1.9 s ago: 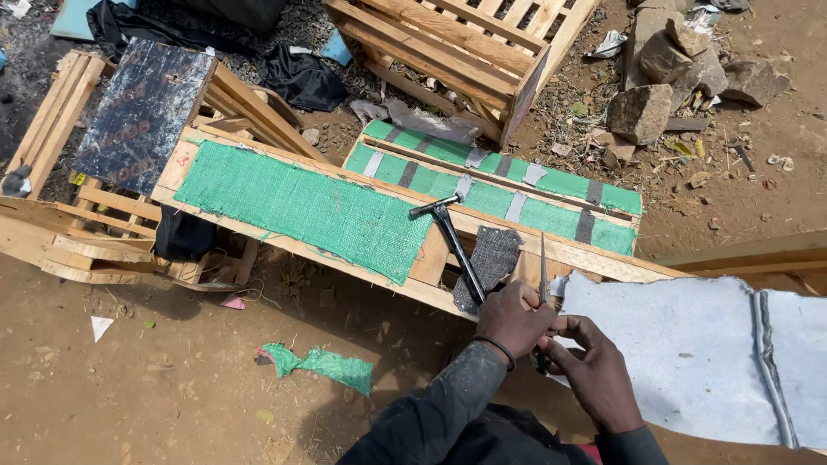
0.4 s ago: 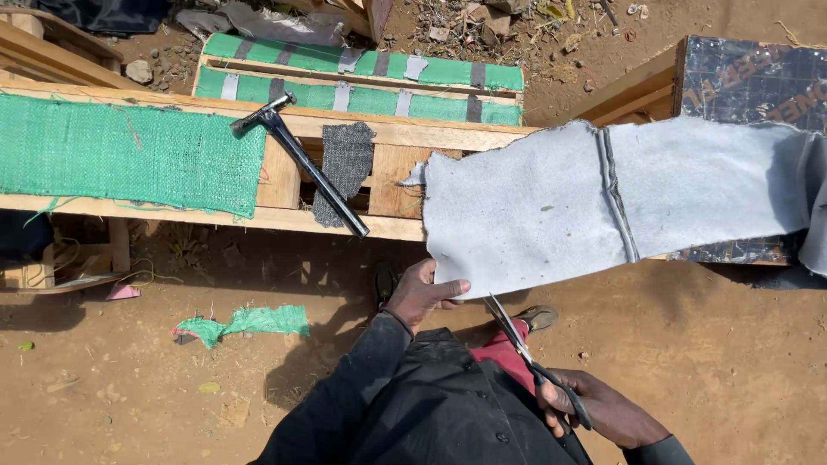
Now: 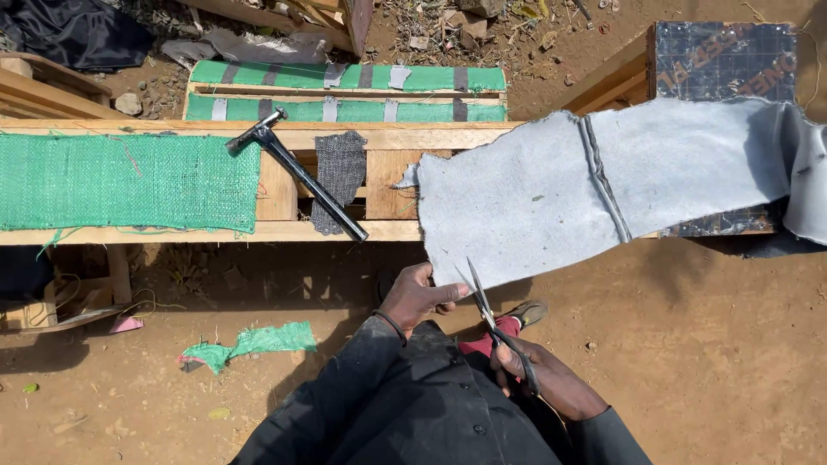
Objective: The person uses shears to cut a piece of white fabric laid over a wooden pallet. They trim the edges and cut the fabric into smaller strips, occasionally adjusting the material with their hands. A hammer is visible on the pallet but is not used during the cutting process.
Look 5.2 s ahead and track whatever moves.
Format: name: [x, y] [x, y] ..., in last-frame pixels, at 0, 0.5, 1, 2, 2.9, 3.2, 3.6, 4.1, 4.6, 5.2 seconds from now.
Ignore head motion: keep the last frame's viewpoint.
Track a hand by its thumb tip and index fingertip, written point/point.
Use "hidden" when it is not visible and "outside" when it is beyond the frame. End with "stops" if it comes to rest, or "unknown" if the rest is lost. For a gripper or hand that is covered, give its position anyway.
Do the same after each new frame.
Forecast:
black-handled metal shears: [491, 323] [487, 318] [489, 293] [467, 273] [460, 253] [453, 230] [453, 235] [450, 223] [444, 216] [719, 182]
narrow white fabric offcut: hidden hidden [448, 241] [437, 232] [441, 215] [436, 212] [431, 203] [432, 207] [424, 208] hidden
left hand: [465, 289]/[461, 266] [465, 289]/[460, 261] [459, 282]/[453, 273] [440, 218]/[414, 232] [428, 196]/[417, 194] [429, 206]/[422, 208] [429, 188]/[405, 165] [424, 194]/[418, 185] [418, 195]/[419, 183] [462, 211]/[436, 171]
right hand: [498, 344]/[501, 373] [484, 344]/[507, 371] [482, 314]/[496, 337] [465, 292]/[475, 322] [455, 269]/[461, 301] [445, 246]/[447, 279] [440, 260]/[466, 292] [448, 241]/[465, 272] [441, 233]/[452, 264] [654, 199]/[676, 212]

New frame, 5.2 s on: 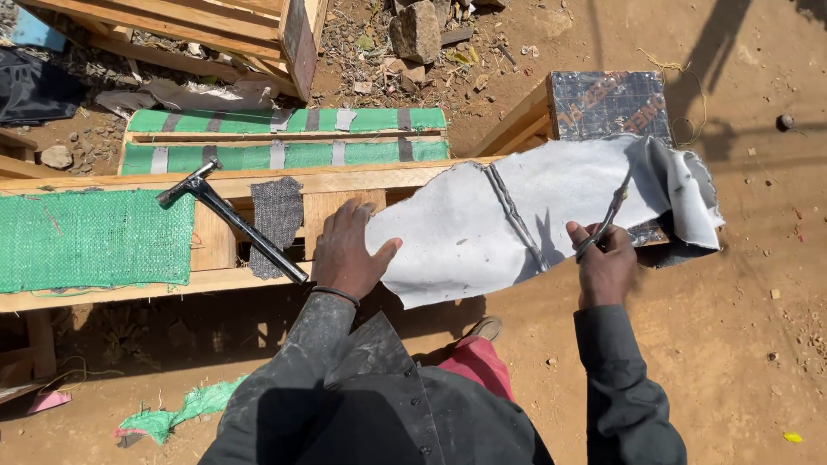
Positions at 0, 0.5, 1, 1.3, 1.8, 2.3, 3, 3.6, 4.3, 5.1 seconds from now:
black-handled metal shears: [616, 204] [700, 189] outside outside [721, 145] outside outside [755, 134] [707, 223] [670, 345]
long white fabric piece with seams: [536, 207] [543, 204] [598, 70] [580, 124] [638, 149] [696, 100] outside [654, 147] [622, 177] [611, 178]
left hand: [398, 246]/[372, 210] [387, 233]/[378, 223] [444, 235]/[432, 248] [585, 238]/[539, 237] [660, 148]/[641, 138] [576, 81]/[543, 100] [606, 7]/outside [639, 176]/[553, 177] [596, 268]/[544, 259] [586, 278]/[533, 276]
right hand: [567, 222]/[588, 232] [681, 214]/[696, 208] outside [669, 2]/outside [685, 173]/[682, 171] [797, 76]/[815, 65] outside [714, 170]/[728, 166] [689, 256]/[690, 249] [663, 362]/[680, 387]

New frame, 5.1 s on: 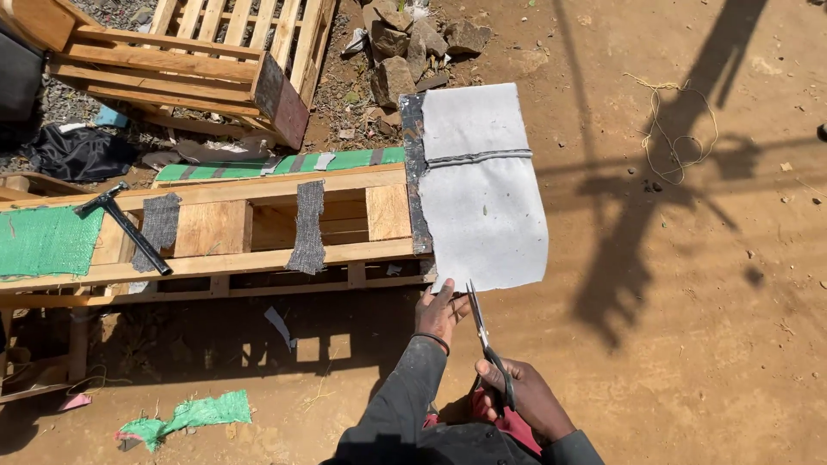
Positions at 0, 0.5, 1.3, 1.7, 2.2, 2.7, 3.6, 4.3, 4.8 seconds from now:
black-handled metal shears: [486, 344] [489, 350] [496, 363] [488, 344] [481, 317] [480, 324] [483, 282] [474, 253] [476, 241]
long white fabric piece with seams: [482, 187] [477, 186] [473, 185] [481, 183] [476, 180] [478, 182] [485, 183] [481, 184] [484, 164]
left hand: [450, 284]/[427, 288] [456, 289]/[449, 282] [449, 289]/[431, 294] [456, 281]/[453, 290] [458, 287]/[454, 288] [452, 288]/[450, 284] [457, 297]/[459, 301] [448, 312]/[447, 316] [439, 280]/[427, 275]
right hand: [474, 360]/[494, 389] [481, 358]/[494, 401] [483, 366]/[499, 417] [480, 348]/[482, 386] [475, 320]/[477, 354] [475, 329]/[478, 364] [477, 294]/[487, 320] [475, 256]/[473, 295] [472, 243]/[475, 274]

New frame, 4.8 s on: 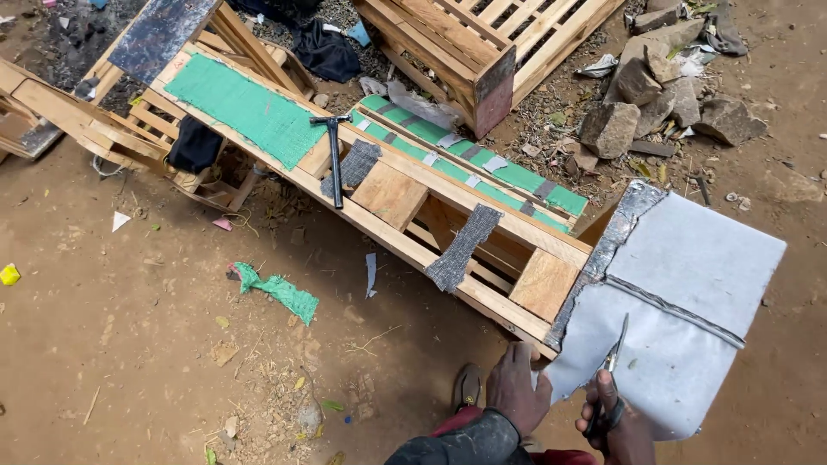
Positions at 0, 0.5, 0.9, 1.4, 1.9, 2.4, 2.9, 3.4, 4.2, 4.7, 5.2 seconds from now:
black-handled metal shears: [609, 368] [608, 372] [615, 376] [621, 346] [613, 343] [614, 355] [623, 327] [626, 326] [622, 340] [620, 344] [622, 337]
long white fabric piece with seams: [678, 307] [682, 306] [681, 310] [686, 302] [687, 300] [669, 304] [669, 296] [671, 299] [659, 295] stops
left hand: [544, 375]/[536, 362] [639, 316]/[612, 300] [638, 300]/[608, 278] [624, 292]/[606, 285] [626, 299]/[604, 287] [611, 292]/[589, 283] [611, 289]/[591, 292] [636, 287]/[600, 284] [597, 331]/[575, 340] [629, 292]/[579, 280] [622, 309]/[596, 312]
right hand: [603, 368]/[583, 395] [598, 376]/[579, 404] [605, 378]/[587, 415] [617, 348]/[580, 379] [611, 340]/[577, 375] [604, 358]/[580, 385] [613, 332]/[597, 363] [618, 329]/[594, 359] [615, 349]/[595, 379] [609, 350]/[590, 380] [618, 338]/[593, 372]

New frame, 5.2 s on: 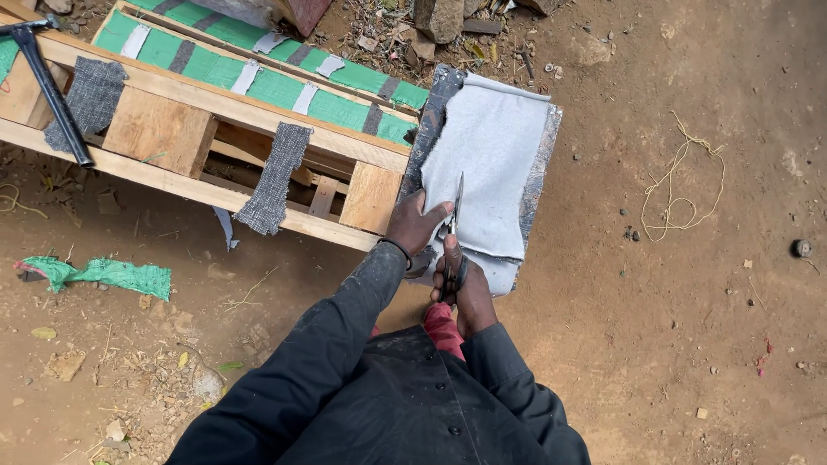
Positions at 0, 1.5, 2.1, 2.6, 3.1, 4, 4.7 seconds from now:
black-handled metal shears: [452, 232] [451, 236] [464, 218] [464, 201] [461, 197] [463, 216] [456, 215]
long white fabric piece with seams: [485, 181] [477, 184] [481, 176] [486, 171] [486, 169] [481, 170] [473, 165]
left hand: [454, 204]/[436, 211] [428, 267]/[423, 268] [443, 184]/[415, 171] [462, 141]/[451, 139] [455, 159]/[453, 166] [455, 185]/[433, 182] [441, 218]/[421, 213]
right hand: [448, 236]/[435, 271] [438, 240]/[434, 271] [454, 220]/[451, 250] [459, 204]/[441, 240] [454, 202]/[448, 234] [455, 223]/[452, 254] [453, 214]/[445, 251]

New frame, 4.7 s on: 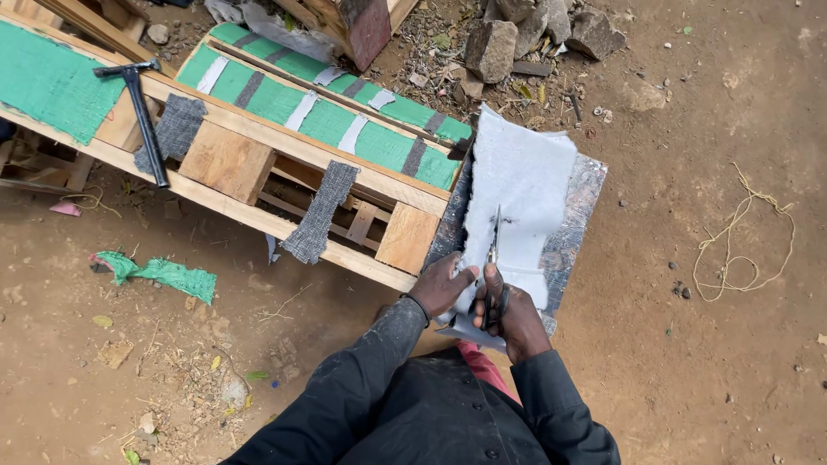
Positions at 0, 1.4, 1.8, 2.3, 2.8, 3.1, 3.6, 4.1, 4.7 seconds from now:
black-handled metal shears: [492, 262] [499, 251] [496, 263] [503, 245] [494, 267] [503, 239] [500, 232] [498, 225] [495, 223]
left hand: [477, 264]/[457, 254] [494, 212]/[476, 214] [497, 198]/[474, 208] [498, 223]/[493, 227] [485, 229]/[481, 228] [500, 230]/[479, 225] [483, 238]/[473, 242] [475, 243]/[466, 253] [472, 263]/[446, 272]
right hand: [489, 262]/[477, 296] [499, 261]/[483, 298] [498, 268]/[472, 308] [500, 250]/[487, 286] [495, 270]/[474, 310] [506, 244]/[487, 282] [496, 237]/[482, 276] [490, 230]/[485, 264] [487, 228]/[480, 263]

